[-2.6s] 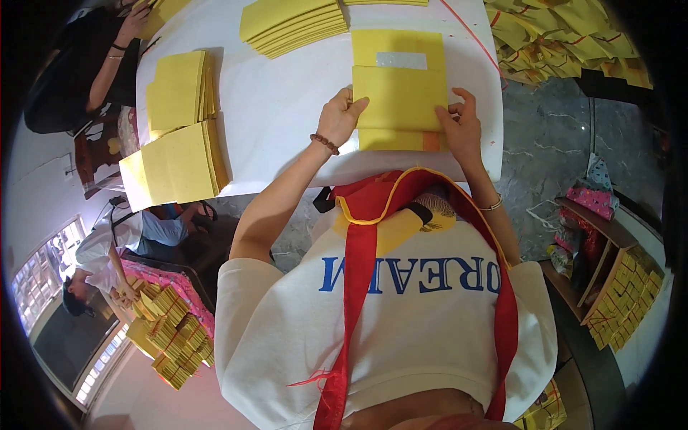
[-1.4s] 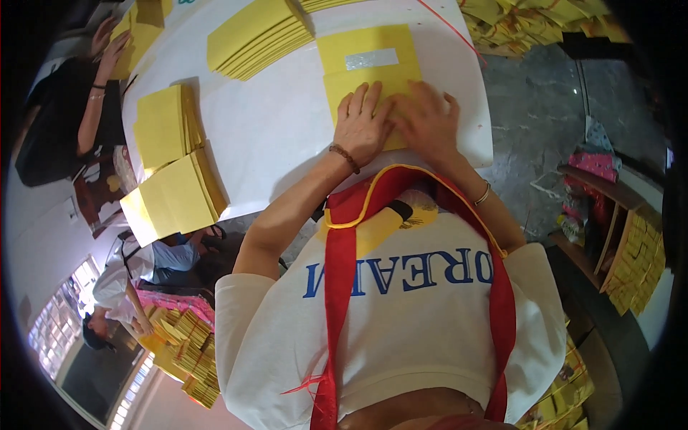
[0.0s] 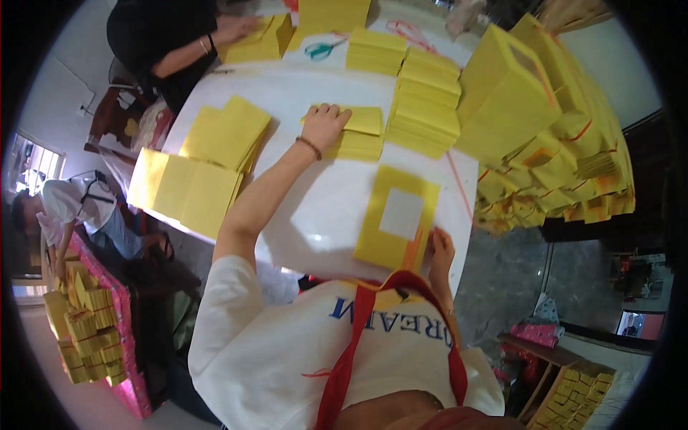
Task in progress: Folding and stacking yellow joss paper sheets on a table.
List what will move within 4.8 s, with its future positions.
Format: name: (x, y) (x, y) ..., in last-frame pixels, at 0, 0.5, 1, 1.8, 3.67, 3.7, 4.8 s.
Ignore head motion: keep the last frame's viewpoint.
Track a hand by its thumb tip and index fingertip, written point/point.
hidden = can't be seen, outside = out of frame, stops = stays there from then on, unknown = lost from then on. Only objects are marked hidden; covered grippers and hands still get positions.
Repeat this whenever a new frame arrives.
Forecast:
left hand: (337, 122)/(347, 110) (342, 132)/(349, 125) (342, 143)/(350, 125) (332, 130)/(333, 136) (315, 122)/(309, 102) (314, 122)/(308, 103) (312, 118)/(299, 107)
right hand: (437, 234)/(434, 229) (434, 238)/(431, 231) (416, 194)/(417, 183) (367, 142)/(378, 136) (369, 153)/(342, 149) (368, 153)/(340, 150) (362, 156)/(335, 154)

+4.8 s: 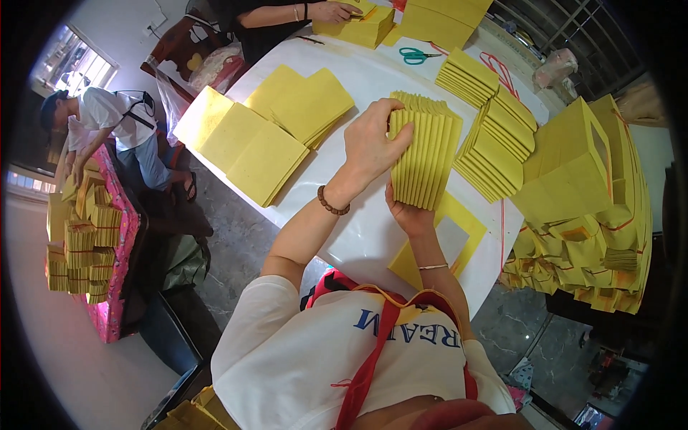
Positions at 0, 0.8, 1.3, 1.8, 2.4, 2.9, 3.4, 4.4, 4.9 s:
folded yellow joss paper sheet: hidden hidden hidden hidden (415, 158) (405, 156) (399, 163) (359, 224) (359, 224)
stack of folded yellow joss paper: (424, 150) (437, 158) (433, 159) (431, 159) (414, 165) (403, 164) (403, 168) (415, 133) (405, 135)
left hand: (408, 126)/(398, 109) (428, 130)/(417, 114) (432, 134)/(412, 116) (438, 141)/(408, 114) (388, 148)/(374, 123) (378, 181)/(396, 166) (376, 171)/(385, 159) (351, 196)/(342, 167) (386, 153)/(389, 131)
right hand: (430, 176)/(406, 164) (445, 183)/(422, 167) (443, 183)/(422, 168) (442, 182)/(421, 168) (430, 184)/(416, 176) (418, 169)/(412, 166) (422, 182)/(416, 170) (440, 151)/(443, 133) (423, 163)/(440, 135)

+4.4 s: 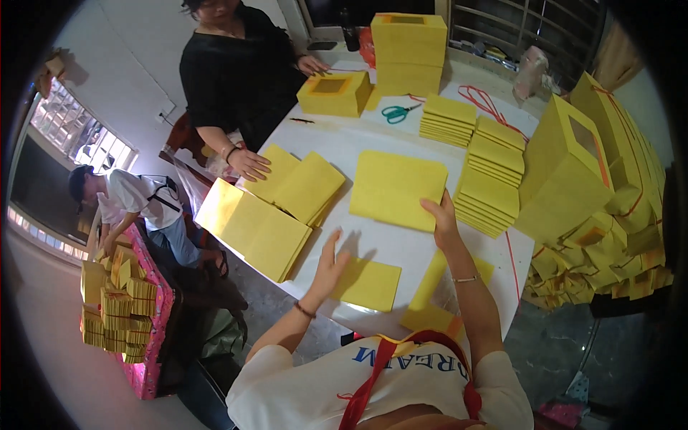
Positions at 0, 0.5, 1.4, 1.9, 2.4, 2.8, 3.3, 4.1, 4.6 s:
stack of folded yellow joss paper: (398, 190) (396, 190) (399, 174) (400, 180) (396, 174) (412, 147) (437, 142) (431, 141) (439, 141)
left hand: (353, 259)/(343, 234) (378, 213)/(380, 192) (387, 193)/(371, 166) (387, 200)/(377, 163) (394, 190)/(381, 166) (402, 141)/(404, 138) (432, 138)/(419, 152) (422, 135)/(414, 150) (330, 262)/(322, 246)
right hand: (424, 200)/(427, 181) (415, 214)/(428, 183) (410, 203)/(407, 191) (403, 209)/(418, 168) (402, 193)/(421, 164) (463, 232)/(461, 220) (509, 312)/(518, 309) (505, 305)/(518, 299) (485, 304)/(498, 296)

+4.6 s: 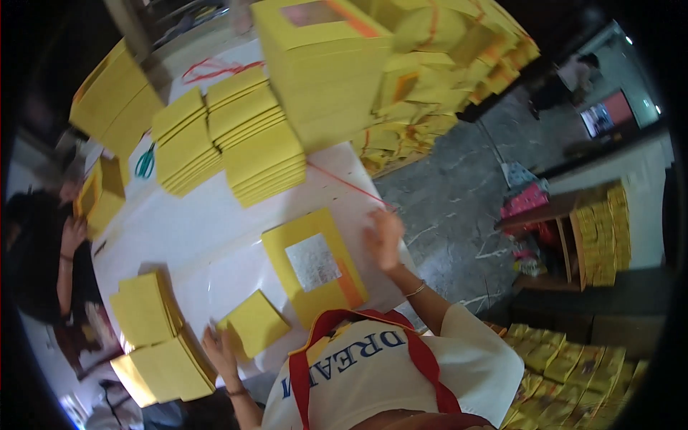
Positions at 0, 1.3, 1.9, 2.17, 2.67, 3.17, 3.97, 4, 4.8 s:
folded yellow joss paper sheet: (254, 325) (202, 228) (215, 204) stops
left hand: (224, 331)/(207, 324) (194, 239)/(181, 228) (199, 204)/(185, 197) (172, 179)/(167, 169) (187, 167)/(189, 150) (186, 167)/(187, 152) (186, 175)/(181, 142) stops
right hand: (364, 234)/(367, 219) (340, 199)/(337, 188) (372, 200)/(381, 182) (370, 201)/(376, 185) (371, 203)/(375, 190) stops

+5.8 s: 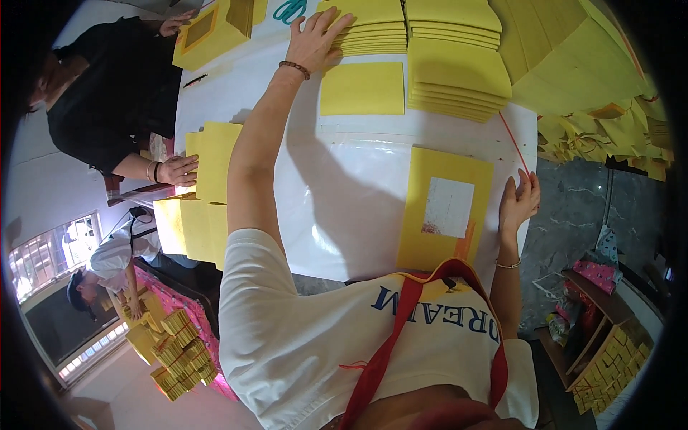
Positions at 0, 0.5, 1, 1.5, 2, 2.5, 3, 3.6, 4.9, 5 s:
yellow joss paper sheet with silver foil: (446, 211) (446, 211) (446, 211) (446, 211) (446, 211) (446, 211) (431, 214) (430, 212) (429, 206) (429, 207)
left hand: (337, 51)/(349, 17) (358, 72)/(356, 41) (369, 121)/(369, 104) (368, 110)/(368, 98) (399, 203)/(388, 176) (400, 221)/(391, 195) (403, 248)/(405, 229) (410, 255)/(408, 248) (404, 237)/(403, 236) (404, 238)/(404, 236)
right hand: (511, 180)/(521, 171) (509, 182)/(519, 173) (512, 177)/(524, 167) (498, 200)/(506, 187) (487, 222)/(489, 205) (472, 218)/(475, 196) (462, 230)/(463, 215) (464, 229)/(458, 228) (456, 234)/(457, 221) (455, 232)/(456, 221)

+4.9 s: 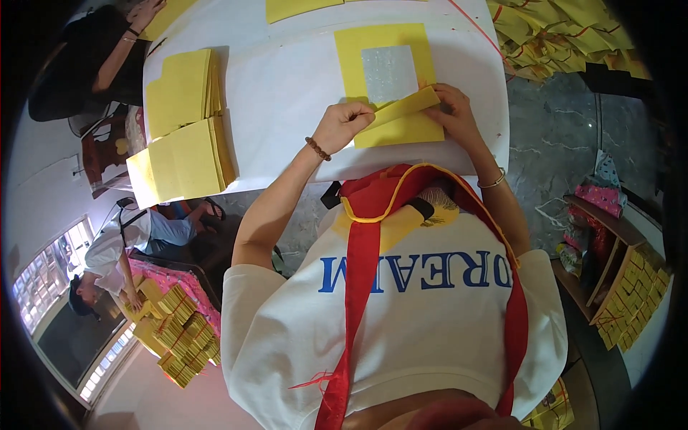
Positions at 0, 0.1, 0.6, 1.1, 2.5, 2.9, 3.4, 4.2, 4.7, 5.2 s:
left hand: (369, 118)/(369, 121) (369, 119)/(370, 121) (368, 118)/(369, 122) (367, 121)/(369, 122) (381, 144)/(393, 124) (373, 124)/(375, 111) (348, 124)/(364, 110) (361, 96)/(347, 98) (360, 91)/(344, 82) (403, 112)/(404, 84)
right hand: (428, 112)/(425, 98) (426, 111)/(424, 98) (429, 112)/(424, 96) (428, 112)/(425, 97) (430, 108)/(425, 95) (432, 109)/(427, 97) (445, 120)/(432, 107) (428, 100)/(431, 90) stops

